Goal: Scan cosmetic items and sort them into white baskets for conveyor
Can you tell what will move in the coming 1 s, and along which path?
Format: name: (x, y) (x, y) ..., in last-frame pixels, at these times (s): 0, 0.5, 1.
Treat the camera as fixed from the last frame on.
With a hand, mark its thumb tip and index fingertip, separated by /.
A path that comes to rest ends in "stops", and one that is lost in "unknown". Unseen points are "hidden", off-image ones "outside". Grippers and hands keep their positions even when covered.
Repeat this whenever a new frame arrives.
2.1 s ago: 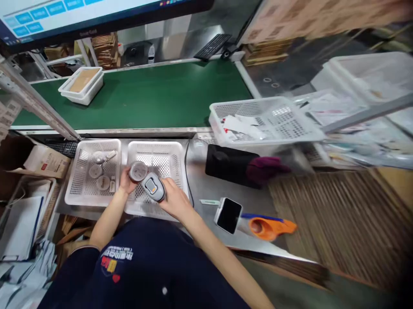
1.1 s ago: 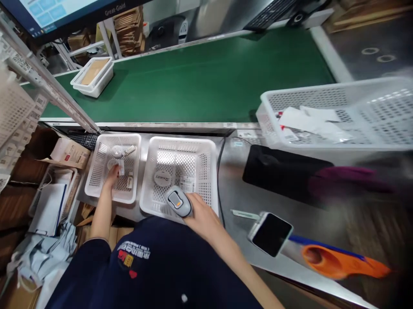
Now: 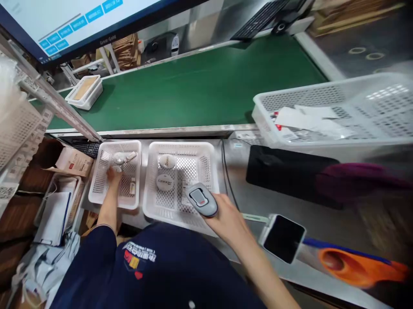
gray handheld barcode scanner: (202, 200) (186, 205) (213, 216)
round clear cosmetic jar: (116, 171) (170, 184) (188, 188)
left hand: (123, 172)/(113, 165) (172, 195)/(172, 177) (124, 159)/(118, 152)
right hand: (202, 210)/(201, 199) (201, 219)/(192, 203) (218, 225)/(212, 212)

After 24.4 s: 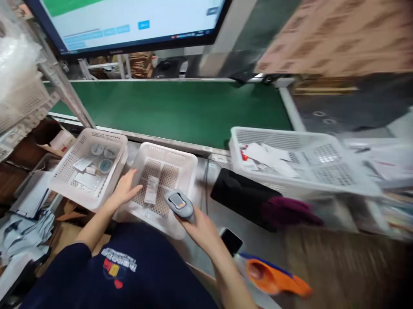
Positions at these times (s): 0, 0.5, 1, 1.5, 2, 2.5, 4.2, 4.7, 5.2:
gray handheld barcode scanner: (180, 204) (170, 198) (153, 183) (168, 190) (154, 178) (179, 182) (168, 190) (157, 188) (146, 186)
round blue cosmetic jar: (110, 153) (110, 147) (127, 165) (146, 185) (146, 185) (146, 185) (146, 185) (146, 185) hidden
round blue cosmetic jar: (97, 149) (97, 149) (97, 149) (108, 143) (121, 136) (160, 158) (155, 169) stops
flat clear plastic pouch: (83, 164) (83, 164) (83, 164) (83, 164) (83, 164) (83, 164) (94, 162) (81, 174) (120, 153)
left hand: (137, 181)/(137, 170) (116, 152)/(110, 145) unknown
right hand: (175, 212)/(178, 204) (169, 207)/(167, 203) (160, 193)/(156, 184) (171, 200)/(169, 193) (162, 190)/(158, 180) (183, 193)/(184, 187) (173, 198)/(168, 188) unknown

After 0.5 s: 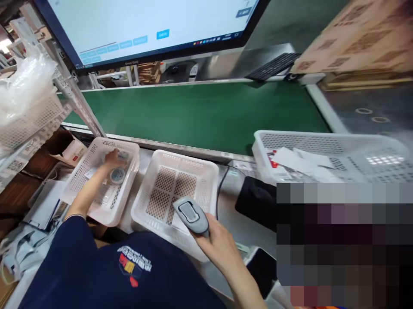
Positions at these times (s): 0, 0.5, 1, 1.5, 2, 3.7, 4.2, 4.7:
gray handheld barcode scanner: (191, 215) (172, 197) (189, 206) (173, 193) (203, 197) (190, 206) (177, 204) (164, 201)
round blue cosmetic jar: (123, 156) (140, 175) (161, 198) (161, 198) (161, 198) (161, 198) (161, 198) hidden
round blue cosmetic jar: (111, 158) (111, 158) (123, 152) (135, 145) (178, 169) (172, 181) stops
flat clear plastic pouch: (100, 175) (100, 175) (100, 175) (100, 175) (100, 175) (108, 173) (96, 186) (139, 167)
right hand: (193, 227)/(190, 221) (182, 211)/(177, 200) (195, 219)/(192, 211) (185, 207)/(179, 196) (210, 212)/(210, 204) (197, 218)/(191, 205) unknown

